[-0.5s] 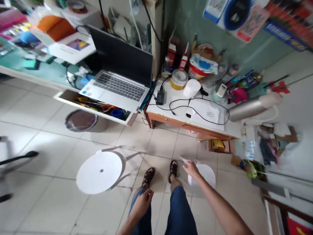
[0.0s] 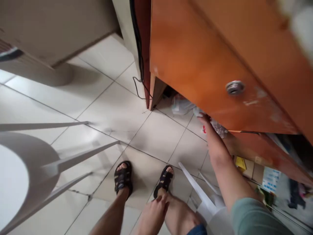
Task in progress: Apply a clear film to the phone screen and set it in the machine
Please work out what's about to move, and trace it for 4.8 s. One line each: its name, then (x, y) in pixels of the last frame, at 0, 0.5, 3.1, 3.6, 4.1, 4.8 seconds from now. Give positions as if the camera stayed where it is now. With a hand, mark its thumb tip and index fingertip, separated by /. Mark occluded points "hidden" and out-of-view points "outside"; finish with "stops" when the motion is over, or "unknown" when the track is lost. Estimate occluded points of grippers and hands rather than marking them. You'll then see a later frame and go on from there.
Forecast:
white plastic bag: hidden (196, 122) (165, 151) (165, 153) (162, 156) (162, 156)
stack of white and green film packets: hidden hidden hidden hidden (160, 188) outside
left hand: (158, 182)/(157, 179) (167, 190)/(166, 186) (152, 146)/(158, 139) (155, 148)/(159, 139) unknown

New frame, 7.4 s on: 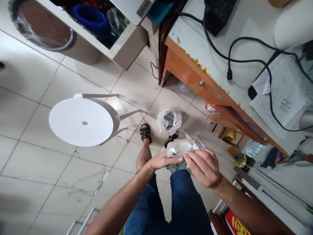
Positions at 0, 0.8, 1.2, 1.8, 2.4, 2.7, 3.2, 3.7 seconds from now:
stack of white and green film packets: (179, 154) (182, 157) (183, 153) (185, 157) (187, 154) (185, 155) (184, 156) (185, 153)
left hand: (182, 161)/(187, 155) (183, 165)/(185, 160) (184, 162)/(186, 159) (182, 161)/(192, 151) (187, 164)/(192, 151) (188, 165)/(190, 158) (187, 164)/(188, 161) (184, 160)/(188, 149)
right hand: (189, 159)/(184, 157) (195, 140)/(190, 142) (196, 138)/(193, 139) (198, 169)/(192, 164) (204, 150)/(194, 146) (199, 150)/(191, 148) (194, 155)/(191, 155) (198, 158)/(193, 163)

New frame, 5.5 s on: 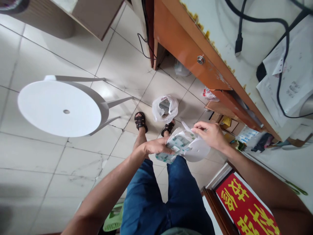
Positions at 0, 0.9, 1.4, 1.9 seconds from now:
stack of white and green film packets: (176, 145) (171, 146) (159, 148) (158, 130)
left hand: (174, 154)/(178, 149) (172, 151)/(172, 151) (162, 149)/(163, 127) (149, 134)/(152, 118)
right hand: (192, 129)/(193, 131) (184, 137)/(179, 133) (168, 145)/(167, 136) (151, 136)/(152, 130)

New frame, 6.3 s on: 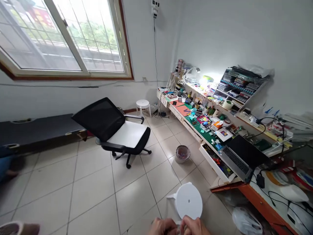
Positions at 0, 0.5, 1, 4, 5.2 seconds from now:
black phone screen panel: (175, 103) (175, 103) (175, 103) (172, 107) (174, 96)
right hand: outside (168, 131)/(167, 137) (174, 109)/(174, 115) (171, 105)/(174, 105) (174, 96)/(174, 95)

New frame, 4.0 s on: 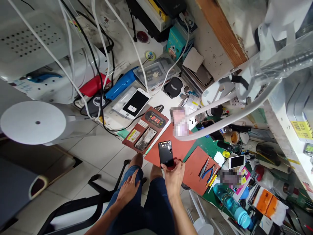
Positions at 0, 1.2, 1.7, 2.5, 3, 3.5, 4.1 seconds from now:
black phone screen panel: (166, 154) (173, 173) (194, 202) (210, 219) (212, 221) (209, 212) (209, 209)
left hand: (139, 179)/(137, 169) (183, 194)/(180, 184) (197, 214)/(197, 205) (205, 227)/(199, 202) (206, 220)/(199, 200) (203, 201)/(195, 188) (205, 195)/(196, 183)
right hand: (164, 163)/(173, 161) (178, 194)/(176, 188) (205, 214)/(201, 194) (211, 215)/(204, 204) (211, 216)/(206, 207) (209, 211)/(205, 202) (209, 209)/(206, 204)

